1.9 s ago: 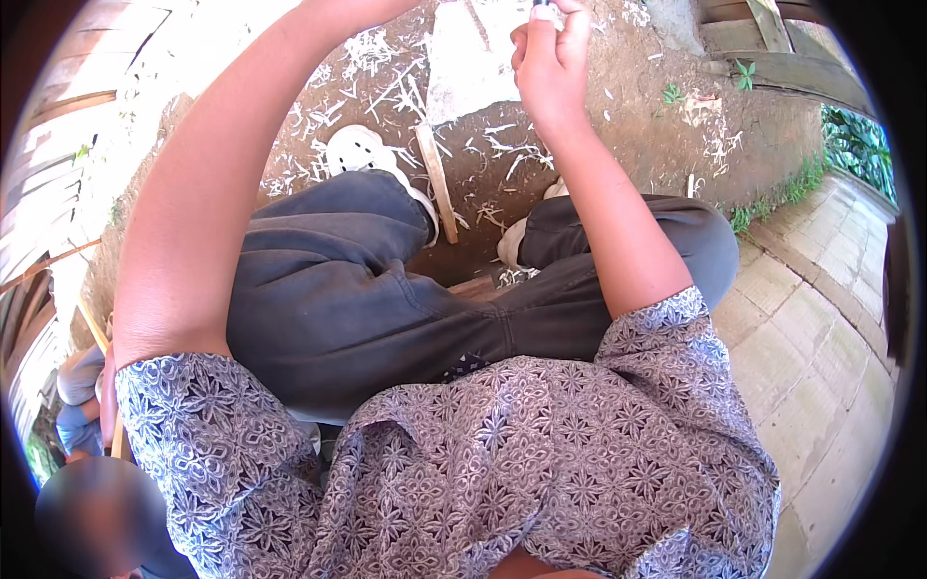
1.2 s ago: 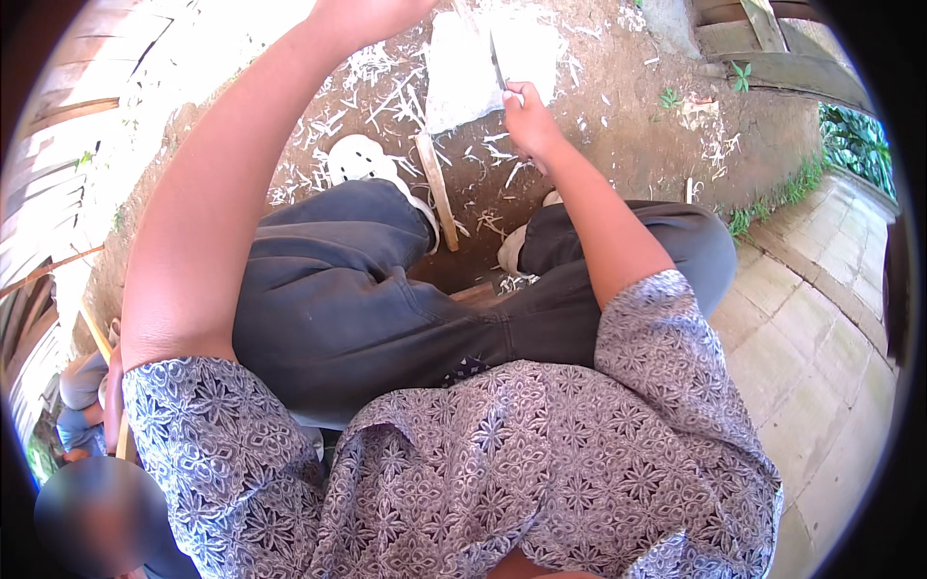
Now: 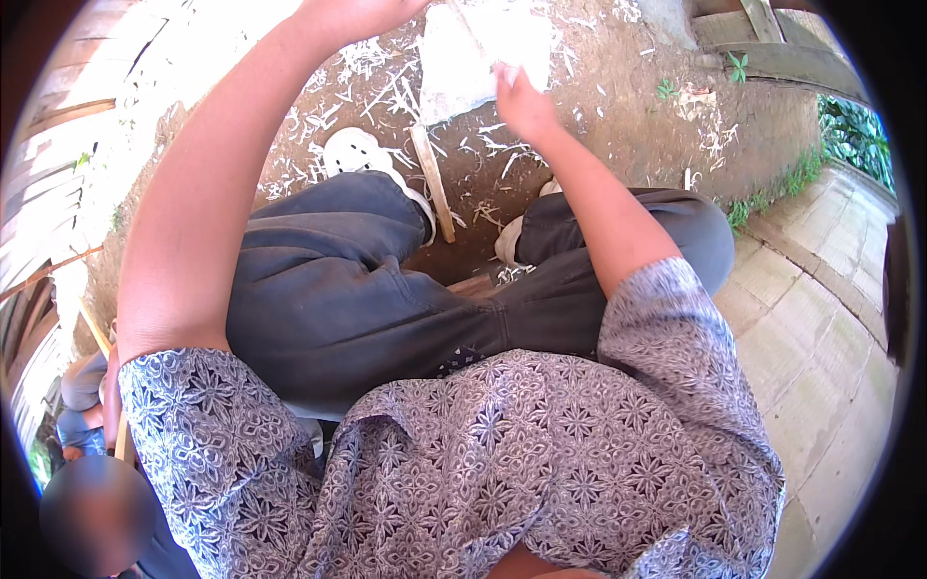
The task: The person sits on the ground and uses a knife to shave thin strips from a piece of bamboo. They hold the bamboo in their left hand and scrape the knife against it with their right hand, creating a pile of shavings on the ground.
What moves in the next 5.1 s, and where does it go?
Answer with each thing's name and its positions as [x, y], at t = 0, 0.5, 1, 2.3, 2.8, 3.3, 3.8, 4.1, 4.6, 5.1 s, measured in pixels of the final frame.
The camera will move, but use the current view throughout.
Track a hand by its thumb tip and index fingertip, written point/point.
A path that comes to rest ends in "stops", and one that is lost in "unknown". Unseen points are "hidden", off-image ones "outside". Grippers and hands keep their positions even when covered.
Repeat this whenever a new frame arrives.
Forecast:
small knife with pale handle: [497, 65] [489, 73] [491, 71] [499, 52] [513, 31] [495, 65] [498, 69] [493, 92] outside outside
thin bamboo strip: [465, 25] [454, 15] [462, 9] [458, 21] [456, 19] [456, 19] [458, 25] [460, 27] [447, 8] [437, 10]
left hand: outside outside outside outside outside outside outside outside/[416, 1] outside outside
right hand: [499, 79]/[512, 70] [494, 89]/[489, 82] [495, 82]/[498, 70] [504, 62]/[505, 58] [512, 48]/[518, 40] [503, 76]/[497, 72] [500, 80]/[504, 68] [488, 94]/[494, 83] [524, 1]/outside outside

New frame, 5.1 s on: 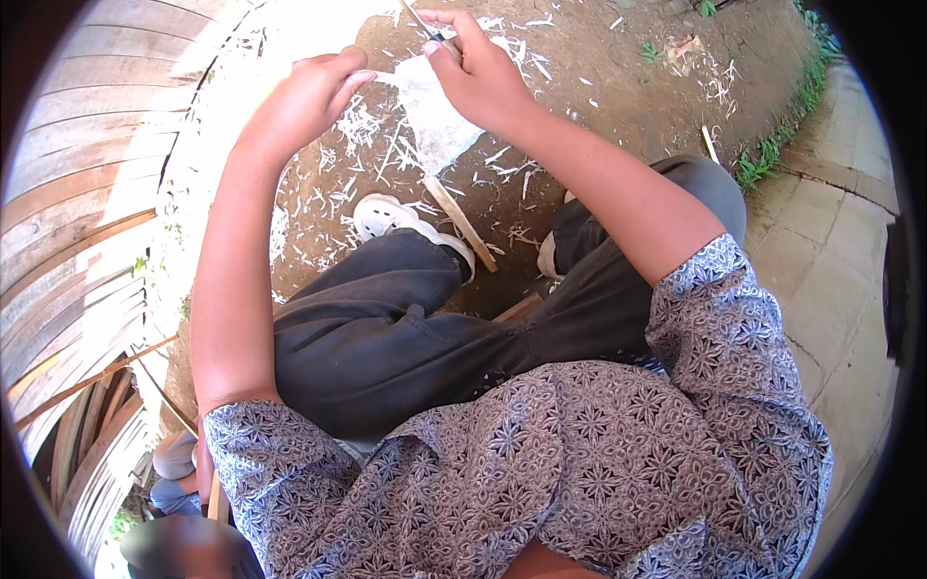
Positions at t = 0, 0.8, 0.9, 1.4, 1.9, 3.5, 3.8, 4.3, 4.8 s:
small knife with pale handle: [433, 35] [431, 30] [443, 12] [449, 52] [453, 83] [462, 85] [443, 28] [480, 99] [440, 68]
thin bamboo strip: [388, 78] [404, 72] [401, 74] [404, 72] [413, 68] [404, 72] [393, 71] [407, 64] [398, 66]
left hand: [373, 74]/[353, 73] [382, 61]/[354, 73] [380, 63]/[353, 75] [386, 62]/[358, 76] [395, 52]/[365, 74] [387, 54]/[358, 75] [372, 50]/[346, 75] [384, 42]/[354, 68] [372, 45]/[346, 76]
right hand: [434, 48]/[427, 24] [442, 47]/[443, 37] [437, 18]/[442, 21] [426, 33]/[421, 13] [454, 83]/[454, 73] [476, 93]/[472, 76] [442, 58]/[441, 34] [467, 88]/[469, 78] [452, 79]/[457, 64]

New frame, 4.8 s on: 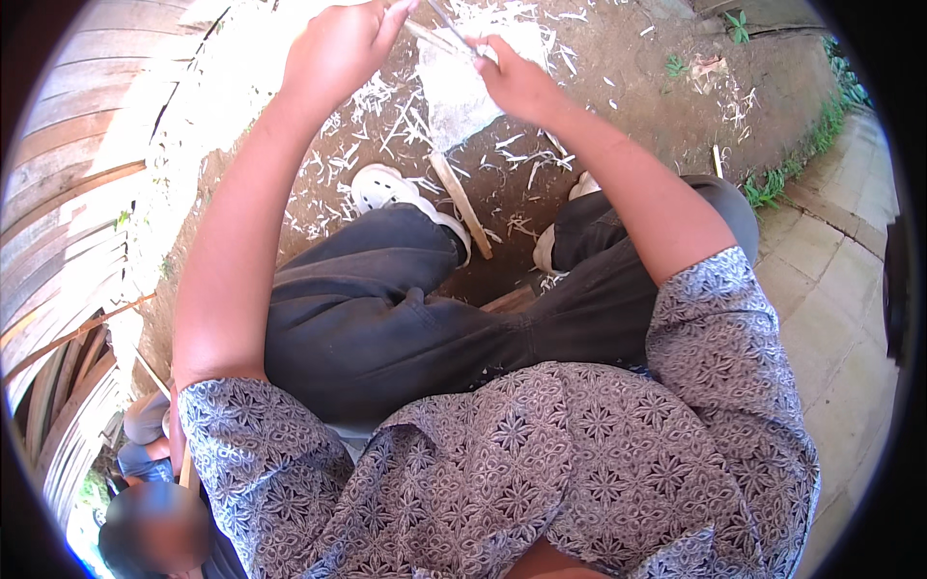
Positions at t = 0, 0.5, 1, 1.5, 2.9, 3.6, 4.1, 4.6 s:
small knife with pale handle: [466, 43] [458, 5] [479, 15] [505, 81] outside [474, 16] outside [487, 57]
thin bamboo strip: [426, 35] [421, 39] [419, 42] [443, 43] [433, 43] [437, 26] [439, 30] [453, 32]
left hand: [403, 8]/[368, 37] [404, 9]/[365, 38] [411, 15]/[371, 38] [427, 20]/[392, 30] [416, 26]/[379, 38] [410, 15]/[396, 10] [420, 22]/[406, 13] [427, 22]/[408, 13]
right hand: [479, 56]/[485, 42] [456, 30]/[453, 12] [473, 47]/[476, 27] [494, 78]/[494, 63] [460, 18]/outside [486, 34]/[478, 6] [484, 2]/outside [486, 53]/[485, 35]

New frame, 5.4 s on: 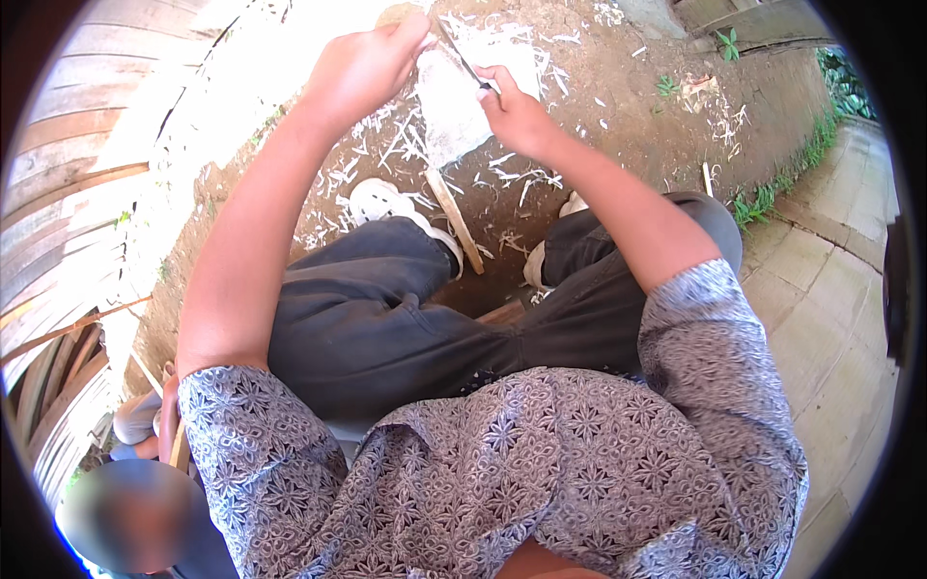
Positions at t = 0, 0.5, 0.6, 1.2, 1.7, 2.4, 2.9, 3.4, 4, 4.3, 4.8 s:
small knife with pale handle: [478, 80] [474, 27] [478, 38] [495, 95] [467, 29] [488, 91] [460, 79] [462, 79] [457, 51] [471, 56] [472, 64]
thin bamboo strip: [445, 51] [435, 52] [426, 55] [433, 50] [425, 52] [443, 55] [435, 71] [432, 69] [430, 68] [425, 55] [433, 49]
left hand: [415, 41]/[401, 34] [410, 45]/[398, 37] [404, 47]/[391, 40] [409, 42]/[395, 37] [397, 36]/[383, 33] [414, 41]/[400, 39] [415, 65]/[401, 64] [406, 65]/[391, 64] [409, 65]/[394, 59] [396, 41]/[378, 42] [420, 37]/[409, 30]
right hand: [474, 73]/[475, 61] [472, 47]/[476, 38] [473, 22]/[477, 9] [487, 84]/[490, 70] [475, 48]/[475, 49] [479, 85]/[479, 70] [469, 88]/[461, 76] [463, 68]/[466, 66] [451, 62]/[459, 60] [470, 72]/[470, 58] [491, 85]/[483, 58]

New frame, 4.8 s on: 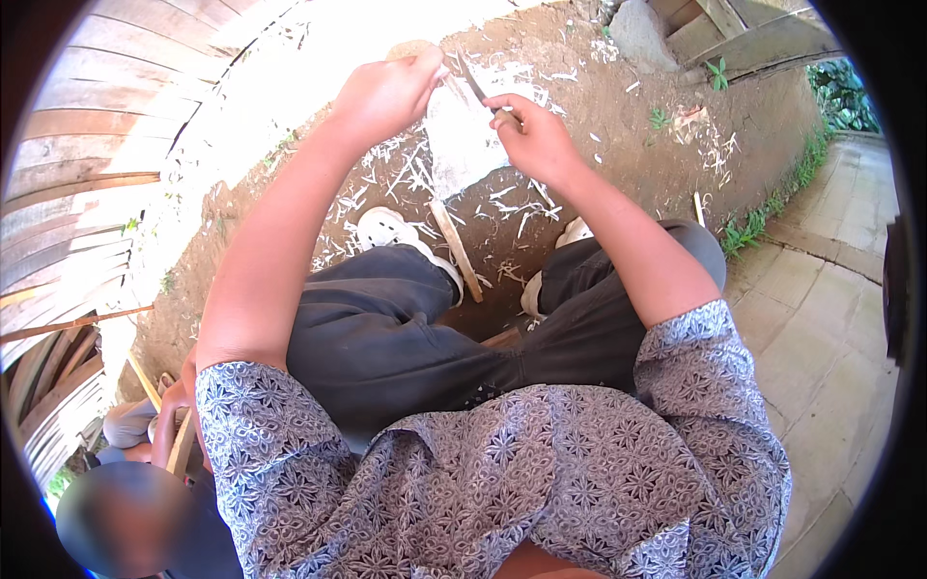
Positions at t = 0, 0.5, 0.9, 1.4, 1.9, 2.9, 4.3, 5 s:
small knife with pale handle: [485, 101] [515, 42] [501, 79] [488, 60] [499, 85] [503, 52] [563, 90] [493, 62]
thin bamboo strip: [452, 85] [458, 89] [460, 92] [453, 88] [461, 90] [457, 94] [429, 92] [450, 88]
left hand: [441, 74]/[431, 66] [453, 74]/[441, 68] [456, 73]/[444, 66] [439, 69]/[429, 62] [446, 75]/[436, 64] [437, 85]/[431, 74] [398, 82]/[393, 82] [432, 70]/[416, 70]
right hand: [501, 122]/[496, 96] [509, 80]/[510, 60] [502, 94]/[505, 78] [494, 83]/[497, 65] [497, 106]/[502, 91] [488, 77]/[496, 65] [547, 108]/[559, 108] [489, 98]/[493, 85]

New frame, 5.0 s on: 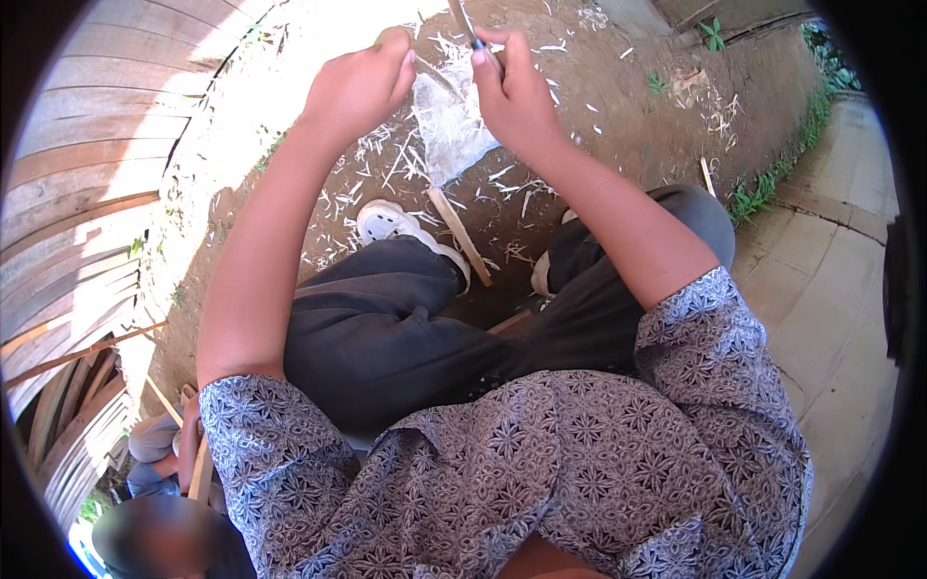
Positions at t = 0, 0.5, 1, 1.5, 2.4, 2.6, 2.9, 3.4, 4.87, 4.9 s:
small knife with pale handle: [475, 41] [476, 87] [483, 28] [468, 86] [500, 30] [475, 49] [481, 97] [483, 27] [470, 101] [467, 70]
right hand: [475, 78]/[478, 64] [482, 87]/[485, 75] [477, 57]/[486, 42] [474, 90]/[483, 78] [485, 78]/[497, 63] [477, 62]/[486, 51] [481, 94]/[489, 78] [479, 50]/[484, 42] [472, 81]/[478, 75] [473, 71]/[479, 69]

